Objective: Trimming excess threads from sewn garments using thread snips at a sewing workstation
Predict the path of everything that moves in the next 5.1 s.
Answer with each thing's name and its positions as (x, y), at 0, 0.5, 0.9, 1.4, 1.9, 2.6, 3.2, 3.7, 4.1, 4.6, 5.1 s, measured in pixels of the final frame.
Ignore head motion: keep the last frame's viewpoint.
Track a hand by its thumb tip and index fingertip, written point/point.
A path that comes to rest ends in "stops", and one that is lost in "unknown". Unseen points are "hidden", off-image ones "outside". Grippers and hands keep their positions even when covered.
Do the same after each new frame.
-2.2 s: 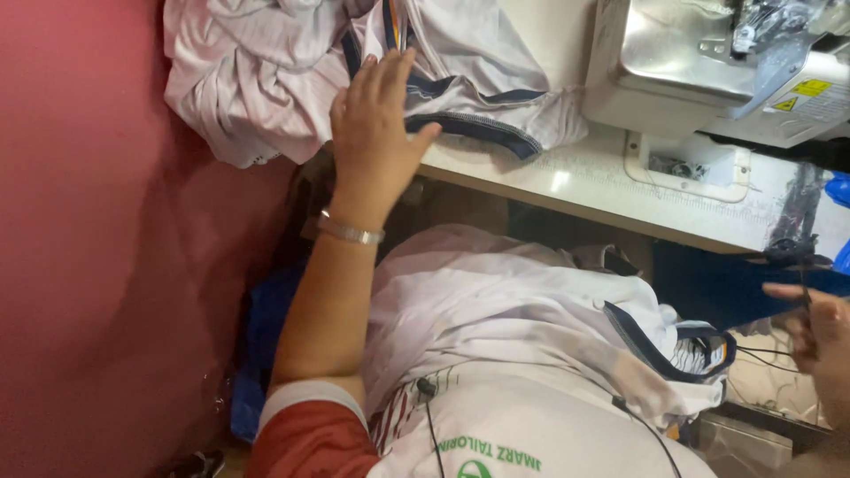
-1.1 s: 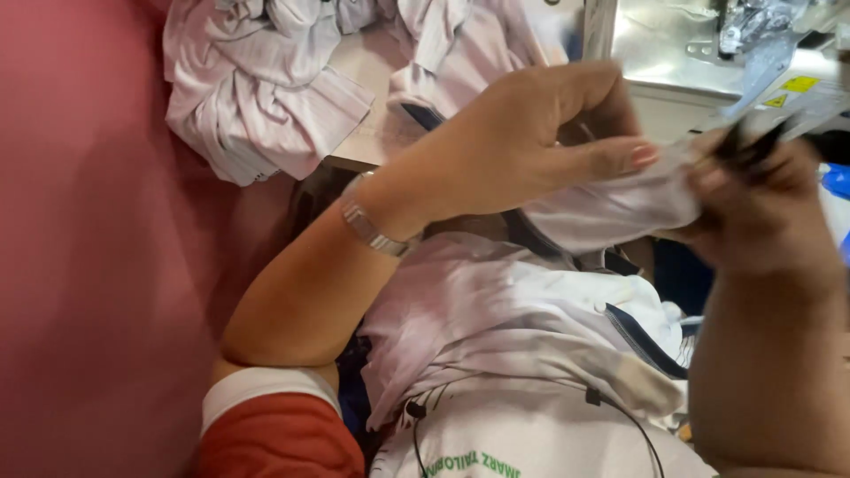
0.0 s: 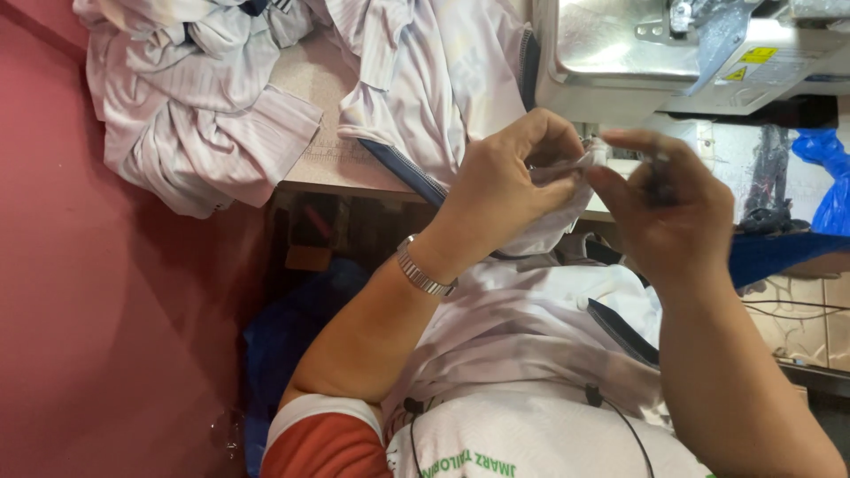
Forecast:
black thread snips: (660, 182) (658, 204) (606, 199) (604, 205) (608, 206) (608, 206) (552, 153) (674, 177) (688, 182) (699, 165) (698, 162)
white jersey with navy trim: (458, 113) (460, 106) (457, 106) (456, 109) (455, 111) (454, 113) (464, 133) (508, 118) (505, 95) (510, 84) (512, 80)
left hand: (585, 182)/(576, 160) (575, 163)/(569, 143) (573, 166)/(574, 152) (573, 171)/(574, 155) (575, 173)/(576, 159) (585, 178)/(583, 163) (467, 100)/(476, 74) (650, 37)/(667, 27) (661, 77)/(649, 77) (688, 108)/(691, 45) (685, 100)/(673, 60)
right hand: (597, 172)/(617, 142) (613, 180)/(604, 183) (625, 169)/(572, 198) (622, 173)/(572, 208) (627, 175)/(577, 210) (621, 173)/(594, 217) (517, 200)/(509, 191) (642, 165)/(641, 184) (654, 170)/(650, 190) (667, 149)/(654, 170) (664, 144)/(660, 163)

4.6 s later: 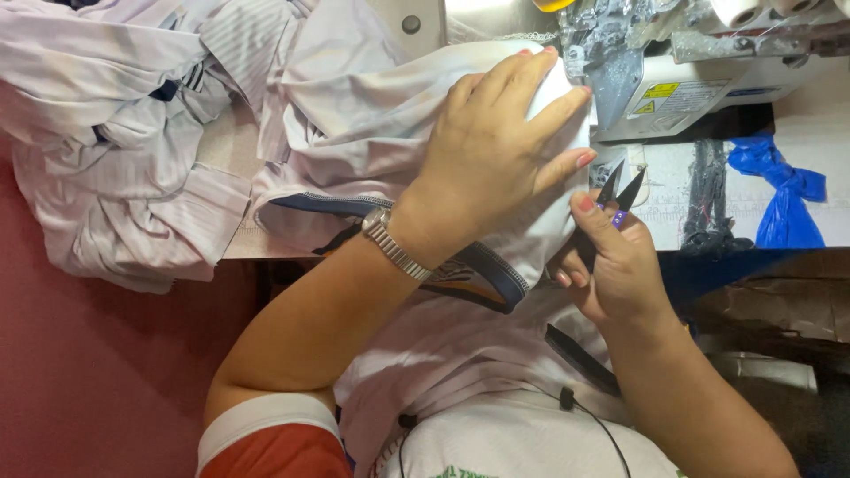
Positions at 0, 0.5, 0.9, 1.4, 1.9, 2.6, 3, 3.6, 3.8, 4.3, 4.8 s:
black thread snips: (611, 210) (613, 203) (614, 191) (590, 224) (619, 179) (599, 275) (590, 318) (616, 299) (611, 253) (596, 187) (609, 286)
white jersey with navy trim: (412, 146) (414, 141) (410, 135) (427, 145) (357, 107) (345, 140) (413, 152) (434, 146) (428, 132) (409, 130) (415, 126)
left hand: (589, 155)/(579, 94) (582, 149)/(565, 108) (583, 139)/(559, 110) (562, 369)/(561, 360) (342, 128)/(337, 115) (355, 217)/(359, 205) (555, 246)/(570, 271) (552, 211)/(567, 226) (546, 169)/(554, 190) (501, 228)/(499, 221) (547, 190)/(578, 181)
right hand: (577, 196)/(569, 216) (577, 187)/(578, 206) (579, 176)/(578, 196) (552, 227)/(555, 235) (542, 183)/(540, 187) (465, 163)/(467, 138) (570, 285)/(559, 267) (600, 276)/(584, 256) (583, 220)/(577, 223) (558, 163)/(556, 158) (598, 256)/(573, 240)

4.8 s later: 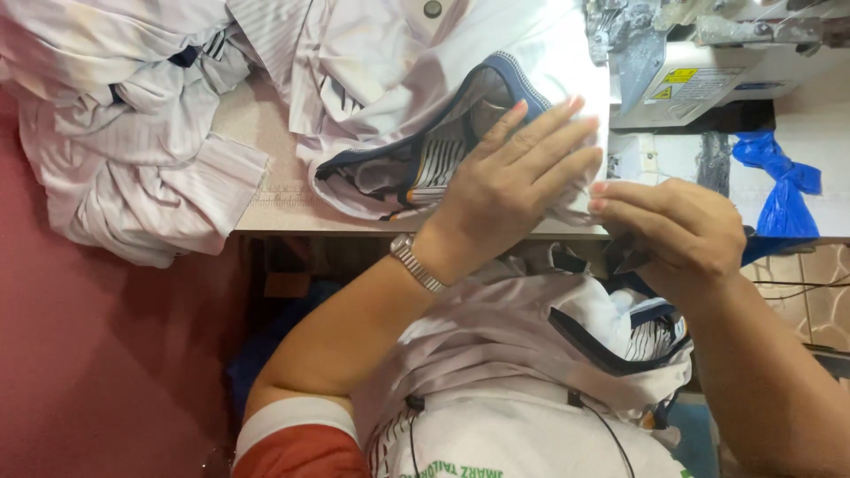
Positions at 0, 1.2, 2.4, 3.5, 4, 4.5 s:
black thread snips: (630, 252) (600, 171) hidden (581, 192) (629, 253) (610, 224)
white jersey with navy trim: (445, 93) (433, 86) (429, 83) (454, 73) (465, 105) (435, 92)
left hand: (569, 162)/(603, 151) (495, 181)/(512, 159) (575, 108)/(569, 134) (434, 89)/(428, 57) (573, 181)/(587, 193) (575, 123)/(576, 133)
right hand: (620, 223)/(595, 209) (560, 139)/(568, 129) (602, 142)/(609, 136) (553, 153)/(543, 152) (629, 224)/(601, 212) (596, 149)/(597, 146)

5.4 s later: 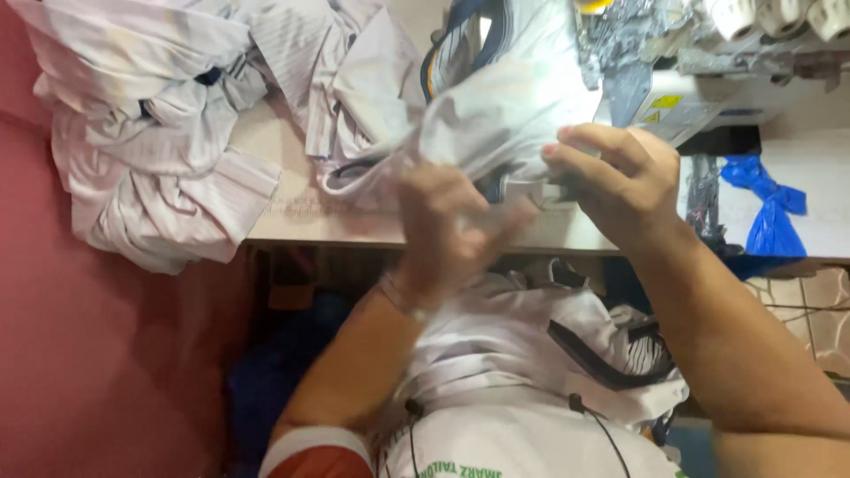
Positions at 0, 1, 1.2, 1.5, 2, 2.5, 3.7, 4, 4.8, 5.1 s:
black thread snips: (574, 186) (637, 259) (625, 273) (634, 247) (635, 157) (613, 199) (631, 152) (579, 131) (616, 196) (631, 222)
white jersey with navy trim: (458, 100) (460, 117) (461, 120) (461, 121) (439, 107) (456, 113) (453, 95) (440, 92) (437, 100) (443, 107)
left hand: (505, 189)/(465, 183) (585, 189)/(568, 136) (580, 208)/(591, 210) (577, 190)/(587, 195) (546, 124)/(571, 114) (562, 197)/(580, 167) (460, 171)/(483, 115) (422, 146)/(416, 122) (562, 177)/(550, 132) (556, 163)/(553, 145)
right hand: (545, 166)/(547, 151) (615, 229)/(603, 217) (612, 247)/(605, 237) (611, 219)/(605, 218) (603, 131)/(601, 132) (579, 174)/(585, 163) (593, 129)/(594, 125) (551, 110)/(556, 108) (558, 163)/(564, 151) (593, 199)/(598, 198)

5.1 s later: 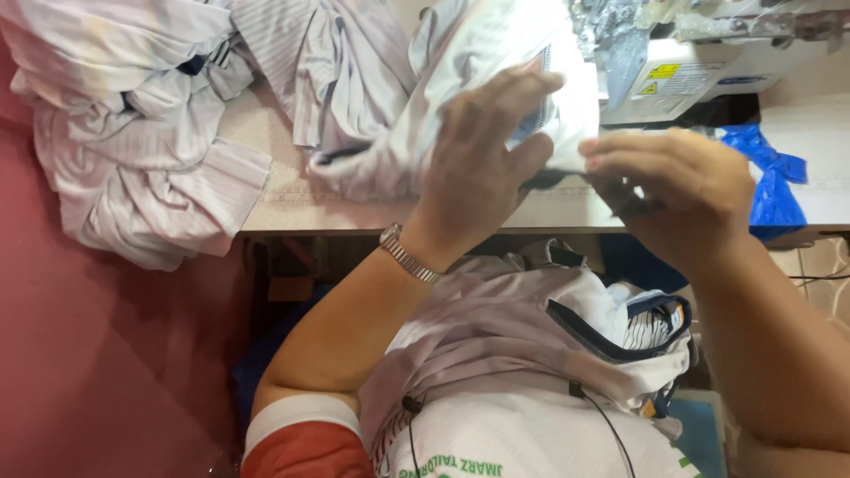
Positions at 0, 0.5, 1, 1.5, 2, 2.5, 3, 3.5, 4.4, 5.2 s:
black thread snips: (627, 197) (644, 213) (631, 132) (585, 69) (605, 91) (618, 193) (636, 249) (644, 166) (654, 116) (679, 130)
white jersey with navy trim: (432, 86) (441, 97) (434, 82) (417, 65) (412, 58) (424, 88) (437, 92) (424, 84) (412, 83) (403, 75)
left hand: (549, 139)/(545, 121) (582, 166)/(587, 177) (548, 128)/(565, 106) (408, 15)/(373, 39) (469, 82)/(461, 67) (549, 165)/(551, 172) (574, 177)/(582, 194) (576, 111)/(571, 126) (559, 97)/(570, 97) (552, 63)/(550, 64)
right hand: (588, 175)/(593, 174) (617, 194)/(613, 193) (591, 113)/(599, 107) (551, 61)/(552, 54) (583, 83)/(570, 82) (578, 173)/(575, 170) (612, 230)/(602, 215) (590, 147)/(596, 142) (622, 89)/(630, 85) (654, 106)/(666, 88)

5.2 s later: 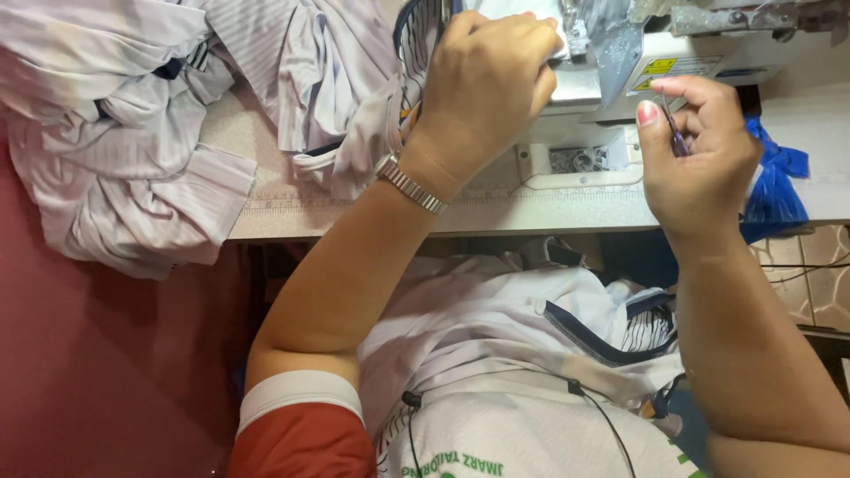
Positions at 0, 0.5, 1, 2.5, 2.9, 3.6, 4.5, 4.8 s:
black thread snips: (673, 130) (632, 110) (539, 48) (476, 188) (491, 188) (476, 199) (506, 160) hidden
white jersey with navy trim: (385, 80) (364, 73) (325, 81) (320, 168) (325, 166) (324, 147) (343, 142) (358, 166)
left hand: (540, 63)/(538, 65) (469, 36)/(481, 18) (404, 79)/(392, 49) (368, 241)/(353, 215) (397, 249)/(368, 203) (401, 244)/(370, 191) (425, 237)/(377, 167) (366, 310)/(342, 259)
right hand: (647, 106)/(660, 86) (605, 111)/(620, 62) (531, 47)/(539, 20) (410, 210)/(426, 207) (431, 215)/(438, 209) (423, 224)/(435, 212) (461, 175)/(458, 163) (428, 196)/(428, 164)

